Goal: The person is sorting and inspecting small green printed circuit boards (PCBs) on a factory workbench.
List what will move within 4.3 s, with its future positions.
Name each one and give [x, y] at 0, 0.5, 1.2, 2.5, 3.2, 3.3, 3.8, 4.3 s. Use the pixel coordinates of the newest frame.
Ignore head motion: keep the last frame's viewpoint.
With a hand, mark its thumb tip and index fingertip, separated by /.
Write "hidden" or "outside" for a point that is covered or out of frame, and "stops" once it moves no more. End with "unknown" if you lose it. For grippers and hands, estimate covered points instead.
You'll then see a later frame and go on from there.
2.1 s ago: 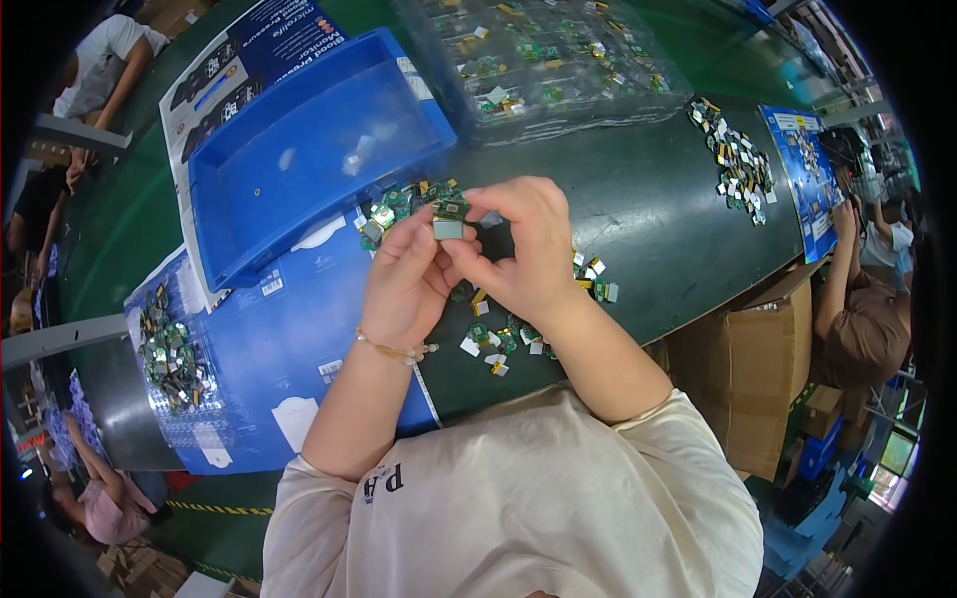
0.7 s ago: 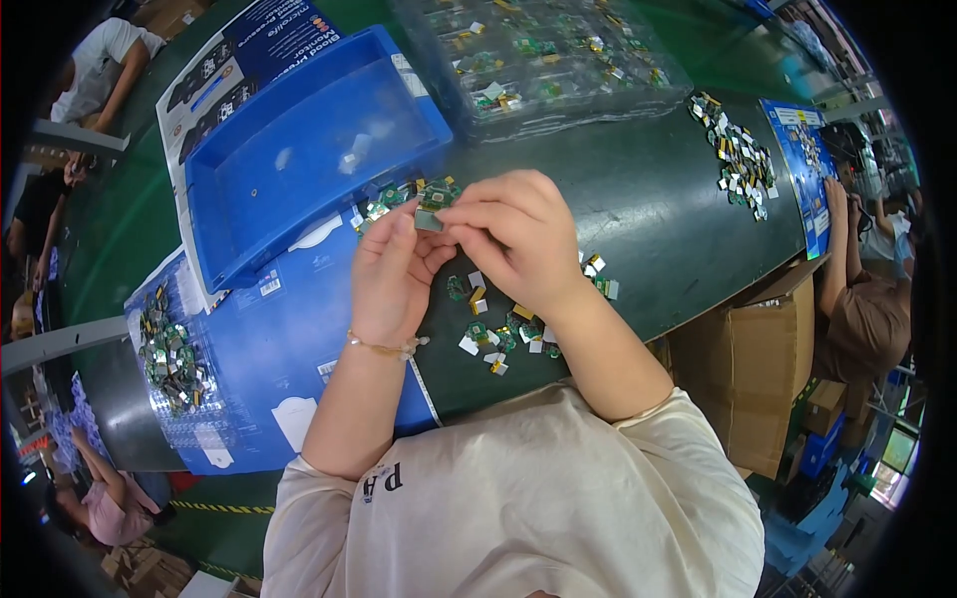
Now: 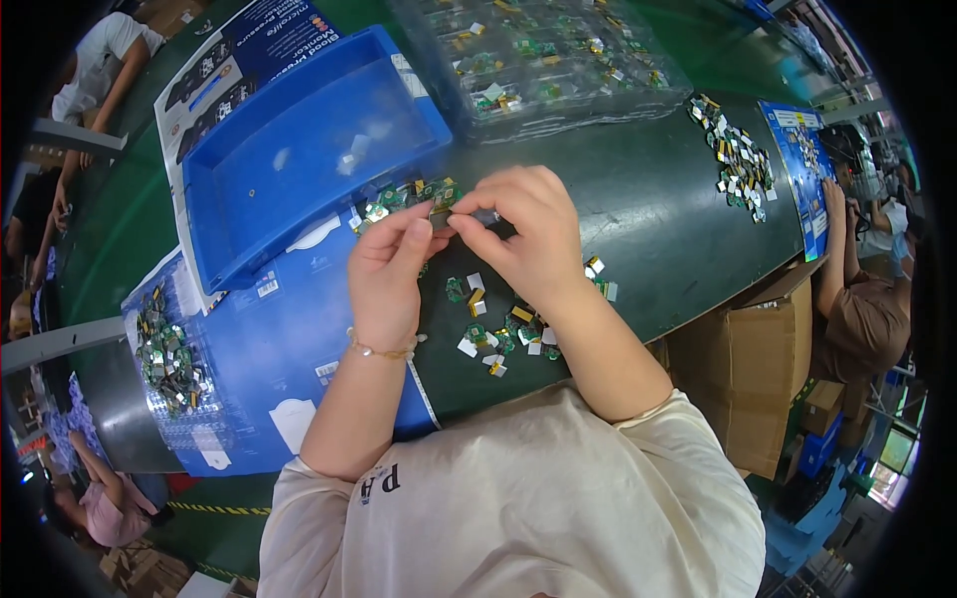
small green circuit board with display: [440, 214] [433, 208] [428, 203] [414, 200] hidden hidden hidden hidden
small green circuit board with display: hidden hidden hidden hidden [483, 295] [483, 292] [438, 227] [424, 227]
left hand: [419, 223]/[427, 205] [412, 216]/[418, 194] [411, 216]/[415, 195] [396, 209]/[402, 194] [399, 210]/[403, 195] [396, 208]/[401, 193] [466, 234]/[475, 228] [448, 227]/[451, 210]
right hand: [462, 221]/[473, 209] [460, 233]/[475, 225] [458, 225]/[447, 206] [493, 204]/[498, 198] [490, 308]/[488, 285] [490, 304]/[491, 283] [471, 242]/[470, 223] [478, 242]/[452, 221]

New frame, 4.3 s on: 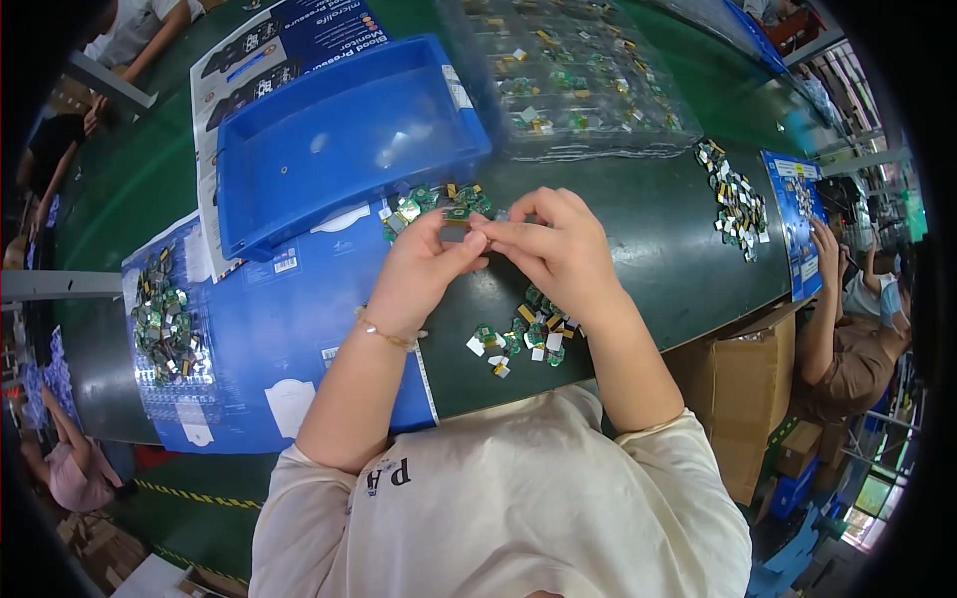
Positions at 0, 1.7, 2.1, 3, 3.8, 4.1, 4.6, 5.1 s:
small green circuit board with display: [455, 226] [396, 191] [381, 179] [470, 222] [481, 242] [476, 236] stops
left hand: [477, 229]/[479, 214] [406, 195]/[418, 180] [408, 191]/[402, 173] [463, 238]/[463, 212] [448, 232]/[464, 230] [445, 225]/[466, 222] stops
right hand: [502, 246]/[484, 222] [438, 208]/[449, 197] [454, 156]/[454, 147] [484, 222]/[491, 222] [485, 251]/[494, 239] [480, 246]/[492, 237] [479, 241]/[499, 238] [480, 241]/[503, 238]

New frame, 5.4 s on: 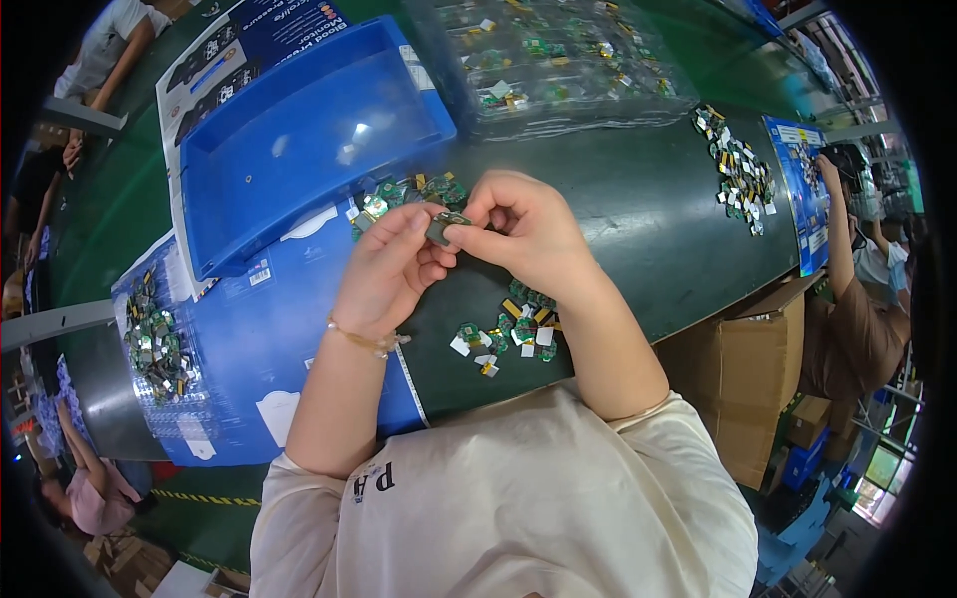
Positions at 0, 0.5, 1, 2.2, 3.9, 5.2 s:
small green circuit board with display: [446, 227] [450, 216] [433, 197] [436, 195] hidden hidden
handful of green circuit boards: [407, 196] [407, 196] [407, 196] [407, 196] [420, 236] [110, 354]
left hand: [413, 215]/[439, 210] [432, 230]/[436, 224] [415, 215]/[429, 202] [423, 217]/[426, 198] [429, 251]/[413, 186] [113, 339]/[102, 338]
right hand: [451, 237]/[474, 230] [453, 235]/[466, 209] [455, 213]/[466, 203] [458, 218]/[465, 212] [431, 255]/[420, 208] [414, 253]/[402, 228]

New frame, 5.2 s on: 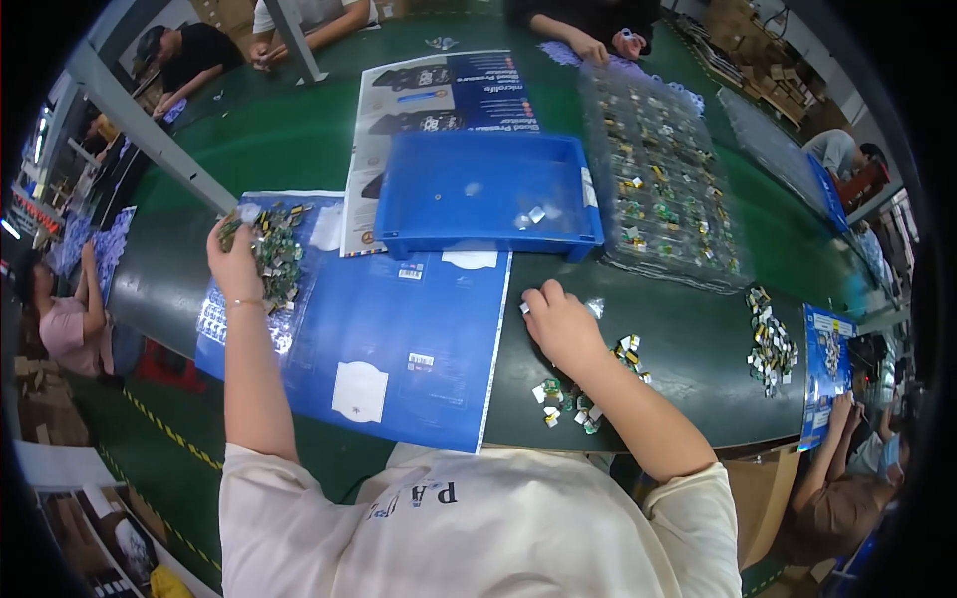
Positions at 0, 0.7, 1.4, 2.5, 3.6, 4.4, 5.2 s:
small bunch of green circuit boards: hidden hidden [319, 325] [322, 304] hidden hidden hidden
printed blood pressure monitor cardboard sheet: [444, 138] [444, 138] [444, 138] [444, 138] [444, 138] [444, 138] [477, 150]
left hand: [244, 224]/[231, 216] [379, 287]/[433, 282] [297, 279]/[315, 290] [288, 253]/[325, 281] [285, 259]/[263, 228] [363, 213]/[357, 190] [355, 184]/[357, 165]
right hand: [530, 319]/[532, 297] [434, 307]/[434, 281] [579, 365]/[586, 329] [581, 354]/[577, 319] [605, 346]/[602, 334] [558, 266]/[555, 226] [553, 268]/[551, 252]

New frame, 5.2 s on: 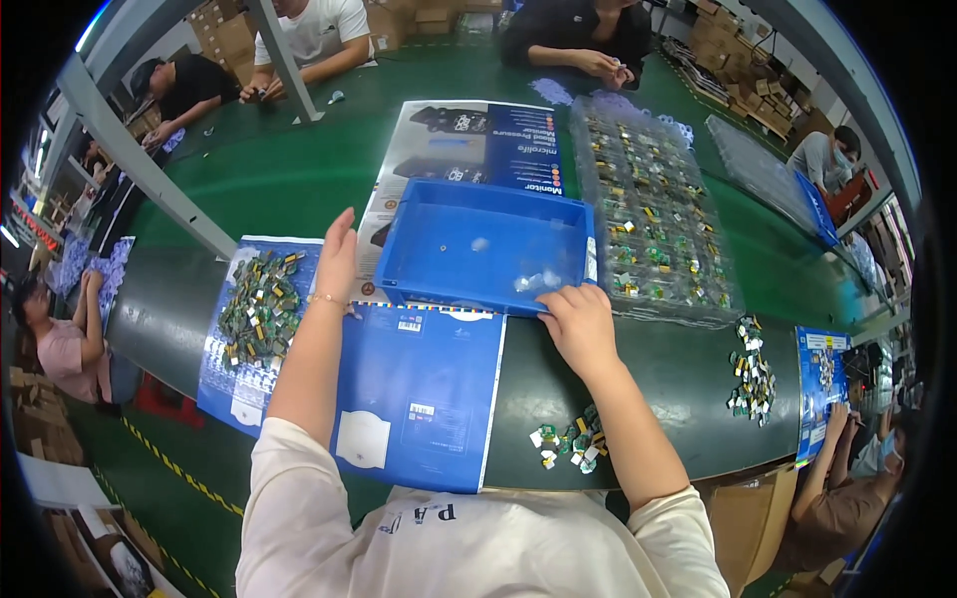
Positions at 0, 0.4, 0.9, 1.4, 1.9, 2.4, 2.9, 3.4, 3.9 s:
heap of green circuit boards: [260, 306] [260, 306] [260, 306] [260, 306] [260, 306] [263, 311] [253, 316] [244, 328] [279, 214]
clear plastic tray: [254, 326] [254, 326] [254, 326] [262, 320] [268, 315] [261, 328] [240, 339] [233, 349] [263, 244]
left hand: [351, 232]/[352, 212] [219, 314]/[221, 303] [220, 395]/[235, 399] [234, 371]/[240, 373] [236, 375]/[240, 365] [250, 389]/[222, 368] [254, 393]/[226, 369] [247, 404]/[218, 383] [258, 314]/[232, 283]
right hand: [548, 316]/[546, 302] [581, 353]/[582, 312] [663, 377]/[676, 341] [654, 402]/[655, 385] [655, 408]/[660, 388] [664, 370]/[662, 354] [660, 372]/[653, 358] [638, 347]/[635, 318] [677, 359]/[690, 321]

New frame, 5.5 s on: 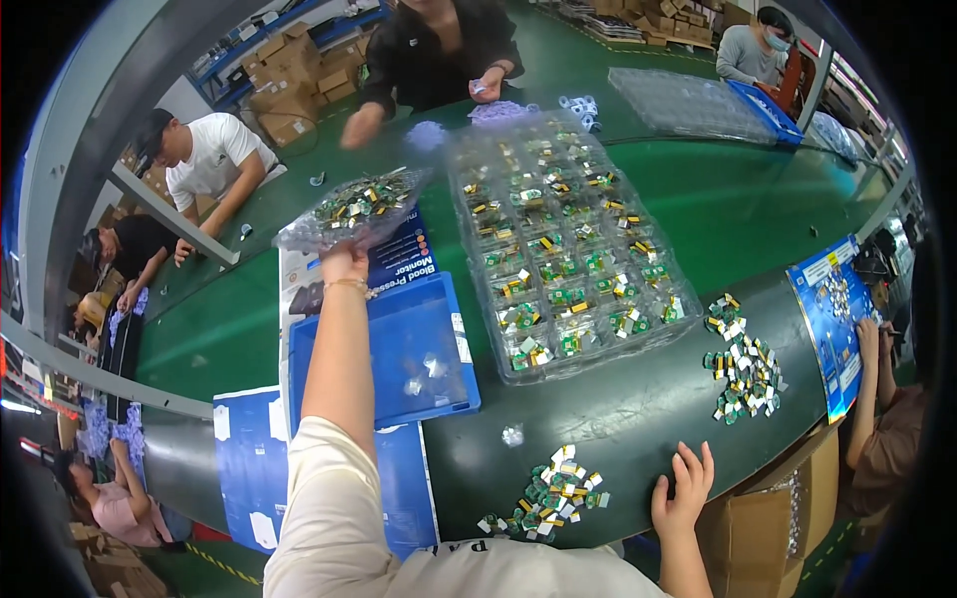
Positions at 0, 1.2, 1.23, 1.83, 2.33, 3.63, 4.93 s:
heap of green circuit boards: [363, 200] hidden hidden hidden [393, 160] [393, 160] hidden
clear plastic tray: [353, 212] [352, 176] [349, 174] [332, 152] [332, 152] [269, 404] [274, 534]
left hand: [352, 237]/[342, 231] [306, 170]/[307, 177] [306, 167]/[307, 174] [320, 209]/[327, 208] [343, 249]/[353, 249] [224, 383]/[229, 367] [302, 501]/[281, 478]

